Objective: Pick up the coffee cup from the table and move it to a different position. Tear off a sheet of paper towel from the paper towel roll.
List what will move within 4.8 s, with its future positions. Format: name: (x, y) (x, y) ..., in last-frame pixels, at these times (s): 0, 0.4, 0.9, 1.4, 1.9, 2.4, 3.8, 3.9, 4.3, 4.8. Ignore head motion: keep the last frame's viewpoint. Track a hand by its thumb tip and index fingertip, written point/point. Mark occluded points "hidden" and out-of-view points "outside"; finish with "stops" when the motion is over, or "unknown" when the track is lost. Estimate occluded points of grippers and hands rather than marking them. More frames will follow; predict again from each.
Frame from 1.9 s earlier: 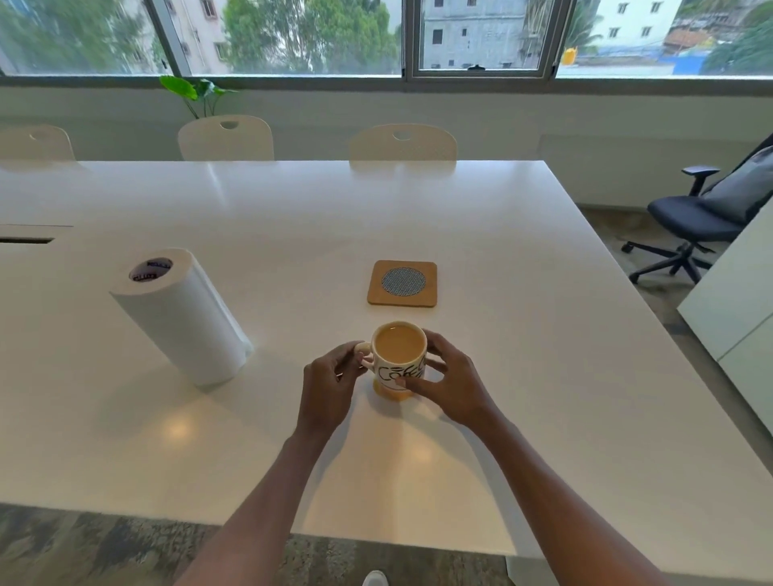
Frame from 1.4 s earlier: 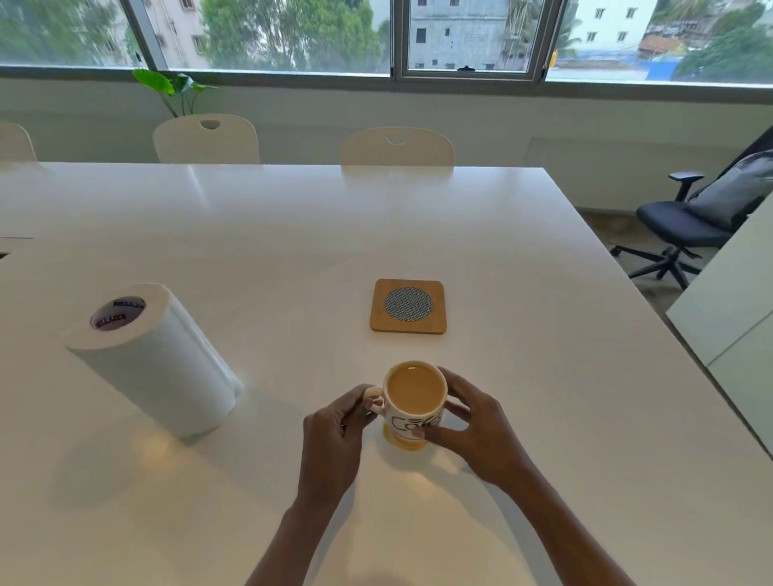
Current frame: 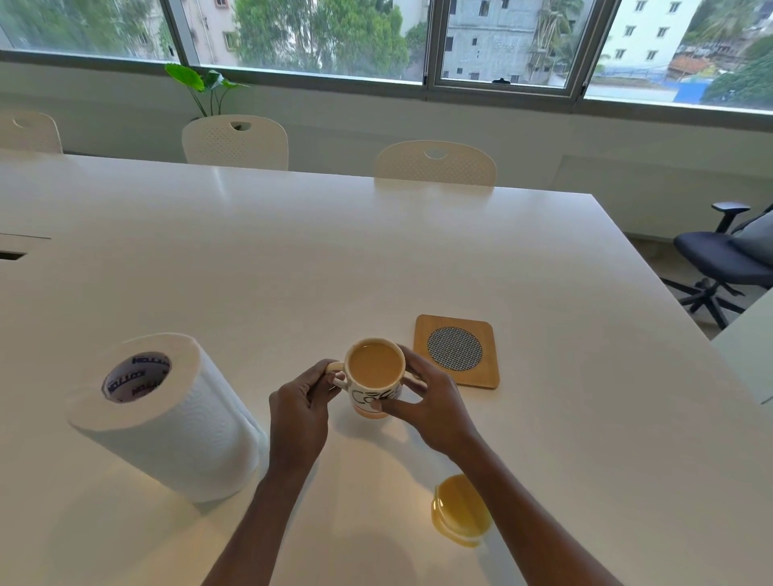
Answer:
white paper towel sheet: hidden hidden hidden hidden hidden hidden (298, 482) (299, 483) (311, 523) (331, 558)
white paper towel roll: (173, 418) (173, 418) (173, 418) (173, 418) (173, 418) (193, 400) (211, 440) (213, 440) (227, 435) (219, 432)
left hand: (334, 373)/(346, 366) (330, 371)/(340, 364) (326, 376)/(325, 355) (331, 393)/(317, 351) (235, 422)/(215, 373) (176, 430)/(141, 391) (194, 405)/(182, 400) (236, 409)/(181, 405) (227, 393)/(186, 401) (214, 386)/(173, 395)
right hand: (374, 400)/(388, 343) (370, 399)/(384, 341) (370, 400)/(387, 346) (377, 378)/(421, 313) (241, 408)/(267, 322) (188, 410)/(196, 352) (299, 422)/(296, 429) (294, 429)/(292, 434) (306, 456)/(311, 483) (357, 487)/(363, 533)

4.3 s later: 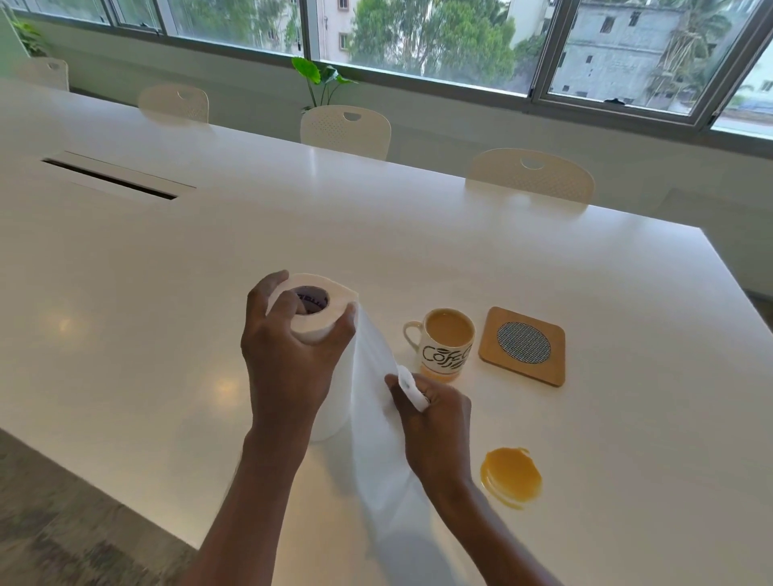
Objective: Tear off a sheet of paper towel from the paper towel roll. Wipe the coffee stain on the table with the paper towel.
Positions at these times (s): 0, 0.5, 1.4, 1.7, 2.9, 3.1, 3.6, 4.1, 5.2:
white paper towel sheet: (386, 435) (394, 471) (463, 448) (486, 454) (546, 486) (542, 460) (550, 400) (525, 437) (488, 463)
white paper towel roll: (324, 356) (317, 353) (295, 341) stops
left hand: (350, 309)/(317, 309) (341, 302)/(308, 302) (428, 355)/(413, 315) (484, 413)/(460, 379) (485, 393)/(506, 428) (512, 434)/(517, 369) (509, 388)/(539, 371) (494, 435)/(517, 417) (460, 476)/(474, 438)
right hand: (391, 383)/(391, 405) (424, 424)/(425, 459) (480, 411)/(477, 420) (502, 416)/(497, 412) (647, 446)/(599, 470) (591, 466)/(599, 423) (592, 428)/(578, 388) (540, 472)/(530, 426) (496, 501)/(480, 446)

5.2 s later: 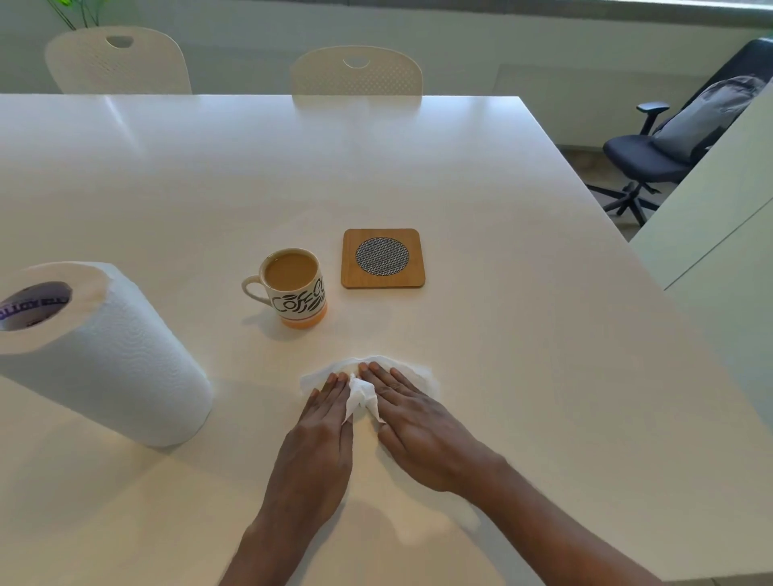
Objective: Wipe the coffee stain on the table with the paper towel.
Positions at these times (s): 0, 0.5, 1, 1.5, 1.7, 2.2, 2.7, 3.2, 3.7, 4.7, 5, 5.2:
white paper towel sheet: (366, 387) (368, 420) (397, 435) (419, 385) (429, 389) (429, 391) (463, 394) (387, 414) (357, 459) (459, 394) (419, 456) (376, 486)
left hand: (342, 411)/(347, 369) (361, 451)/(347, 411) (369, 442)/(362, 403) (465, 462)/(456, 419) (416, 424)/(406, 379) (389, 373)/(391, 369) (316, 368)/(322, 349) (292, 387)/(306, 361) (286, 388)/(303, 361) stops
right hand: (379, 417)/(355, 374) (399, 438)/(362, 417) (416, 429)/(380, 418) (421, 401)/(398, 405) (435, 386)/(415, 371) (435, 374)/(422, 353) (498, 423)/(465, 361) (413, 453)/(382, 387) (395, 480)/(333, 439) (478, 419)/(447, 370) (441, 494)/(403, 432) (401, 521)/(356, 456)

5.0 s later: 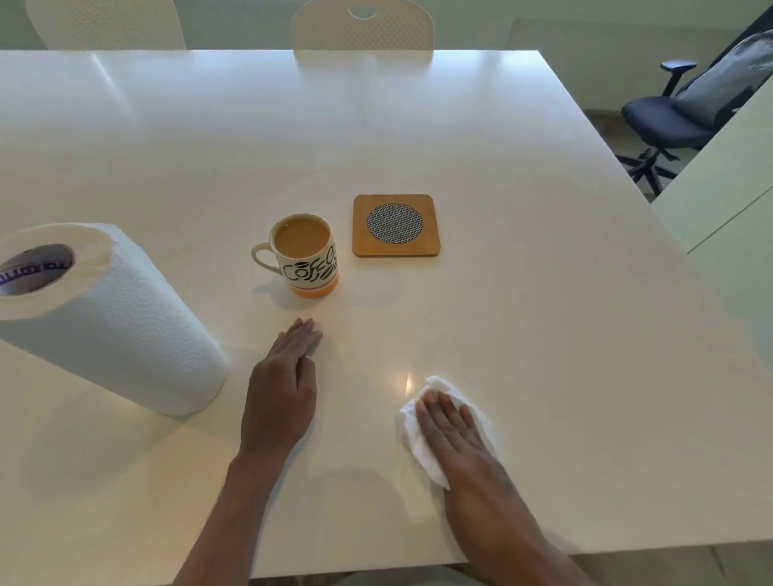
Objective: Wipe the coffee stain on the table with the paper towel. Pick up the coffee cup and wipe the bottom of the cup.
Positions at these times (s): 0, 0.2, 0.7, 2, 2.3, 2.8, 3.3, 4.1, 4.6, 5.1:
white and orange coffee mug: (304, 255) (304, 255) (304, 255) (304, 255) (304, 255) (304, 255) (304, 255) (307, 256) (304, 252) (294, 214)
white paper towel sheet: (437, 425) (394, 455) (385, 443) (391, 295) (393, 278) (380, 295) (382, 279) (380, 264) (380, 258) (370, 249)
left hand: (298, 357)/(318, 332) (298, 357)/(319, 332) (317, 357)/(341, 338) (374, 306)/(372, 298) (377, 293)/(371, 282) (340, 272)/(370, 277) (370, 279)/(352, 250) (262, 240)/(270, 265) (256, 243)/(261, 269) (237, 207)/(244, 236)
right hand: (459, 463)/(420, 402) (420, 488)/(374, 426) (399, 453)/(377, 426) (418, 283)/(421, 248) (397, 288)/(418, 257) (399, 306)/(392, 280) (382, 287)/(379, 265) (385, 264)/(386, 250) (390, 260)/(387, 247) (389, 268)/(382, 237)

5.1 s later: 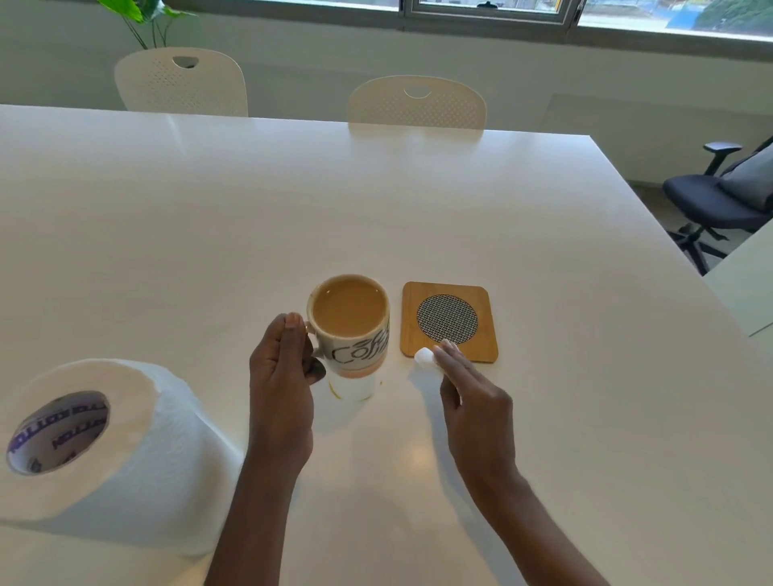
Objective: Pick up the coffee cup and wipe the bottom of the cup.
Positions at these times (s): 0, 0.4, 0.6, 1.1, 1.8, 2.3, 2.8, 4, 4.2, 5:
white and orange coffee mug: (349, 324) (332, 281) (327, 269) (325, 259) (320, 265) (336, 282) (371, 333) (436, 356) (441, 355) (456, 356)
white paper towel sheet: (425, 359) (399, 370) (378, 370) (326, 383) (364, 344) (341, 403) (438, 407) (442, 415) (452, 417) (405, 424)
left hand: (291, 319)/(295, 356) (265, 270)/(272, 312) (261, 257)/(277, 295) (258, 248)/(274, 284) (251, 250)/(267, 288) (263, 265)/(270, 310) (288, 307)/(302, 356) (344, 318)/(367, 386) (350, 318)/(372, 383) (367, 318)/(392, 389)
right hand: (444, 383)/(440, 347) (412, 444)/(400, 390) (388, 451)/(378, 395) (337, 442)/(321, 404) (371, 416)/(364, 368) (367, 428)/(326, 394) (457, 431)/(438, 398) (455, 399)/(465, 360) (470, 398)/(466, 365) (418, 412)/(413, 374)

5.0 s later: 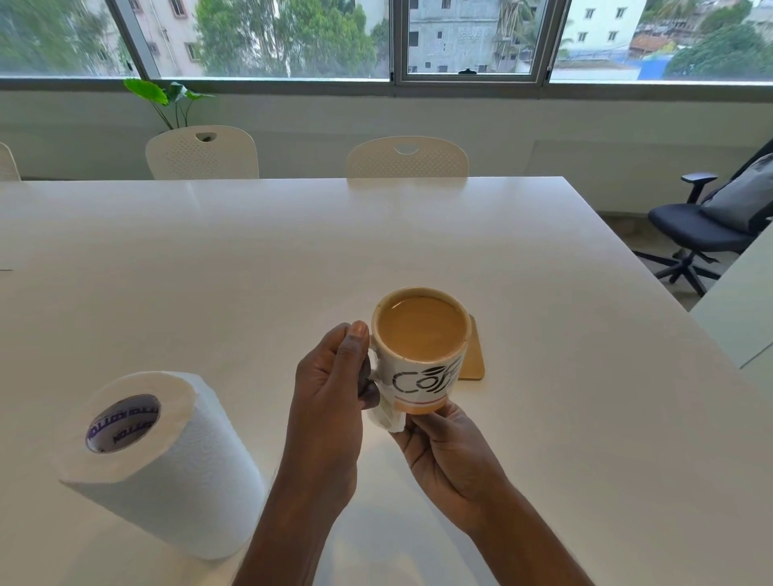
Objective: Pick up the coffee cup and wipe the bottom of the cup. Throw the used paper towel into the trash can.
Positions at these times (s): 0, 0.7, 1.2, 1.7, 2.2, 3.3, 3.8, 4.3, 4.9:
white and orange coffee mug: (419, 349) (401, 363) (417, 381) (411, 377) (378, 365) (348, 378) (347, 375) (352, 384) hidden
white paper towel sheet: (390, 416) (415, 450) (458, 458) (468, 432) (459, 390) (461, 411) (448, 422) (474, 457) outside
left hand: (354, 327)/(371, 375) (337, 339)/(356, 381) (360, 356)/(353, 403) (355, 356)/(353, 399) (329, 355)/(336, 387) (310, 374)/(308, 403) (306, 367)/(316, 386) (360, 419)/(345, 381) outside
right hand: (401, 406)/(394, 374) (414, 444)/(388, 428) (449, 447)/(419, 441) (462, 423)/(432, 419) (461, 386)/(442, 384) (469, 404)/(447, 404) (459, 409)/(450, 406) (494, 454)/(487, 449) outside

